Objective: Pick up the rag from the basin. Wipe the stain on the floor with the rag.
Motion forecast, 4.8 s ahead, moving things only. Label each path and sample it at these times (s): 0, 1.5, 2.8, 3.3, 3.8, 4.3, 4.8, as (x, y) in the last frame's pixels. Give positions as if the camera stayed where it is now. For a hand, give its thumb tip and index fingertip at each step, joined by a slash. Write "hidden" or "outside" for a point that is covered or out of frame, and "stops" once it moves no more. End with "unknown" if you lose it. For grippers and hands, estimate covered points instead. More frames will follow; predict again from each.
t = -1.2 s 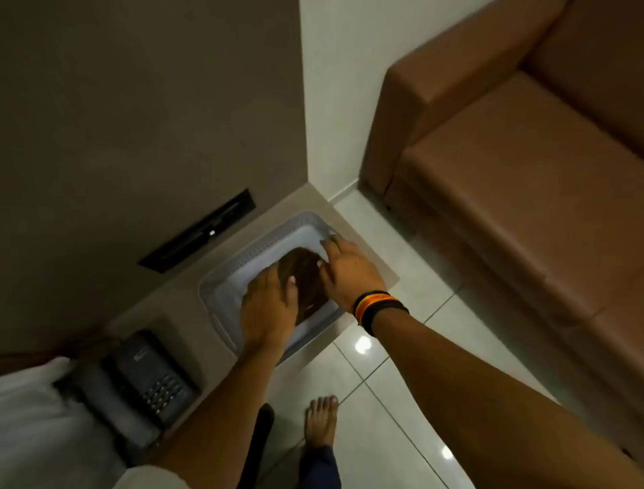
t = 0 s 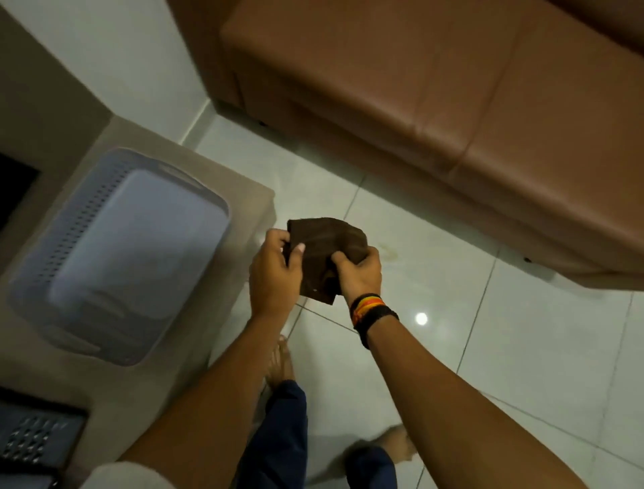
dark brown rag: (323, 257) (389, 306) (389, 270) (383, 267) (366, 265) (356, 263) (356, 265)
left hand: (301, 242)/(290, 240) (340, 323)/(317, 271) (344, 305)/(317, 257) stops
right hand: (334, 255)/(349, 250) (374, 296)/(391, 286) (374, 267)/(387, 250) (368, 264)/(377, 247) (351, 266)/(356, 247) (341, 267)/(342, 248) (341, 268)/(343, 249)

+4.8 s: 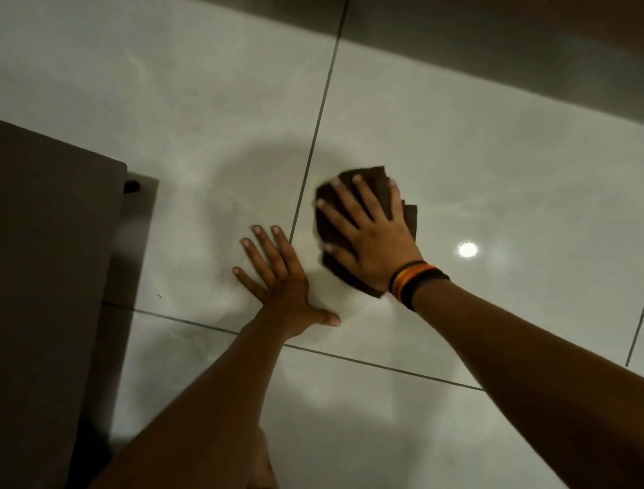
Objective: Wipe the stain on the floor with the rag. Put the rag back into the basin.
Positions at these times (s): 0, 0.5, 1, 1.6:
dark brown rag: (363, 229) (352, 206) (386, 279) hidden
left hand: (347, 317)/(272, 231) (346, 316)/(271, 232) (333, 318)/(271, 230) unknown
right hand: (332, 242)/(328, 198) (312, 212)/(325, 170) (394, 280)/(438, 243) unknown

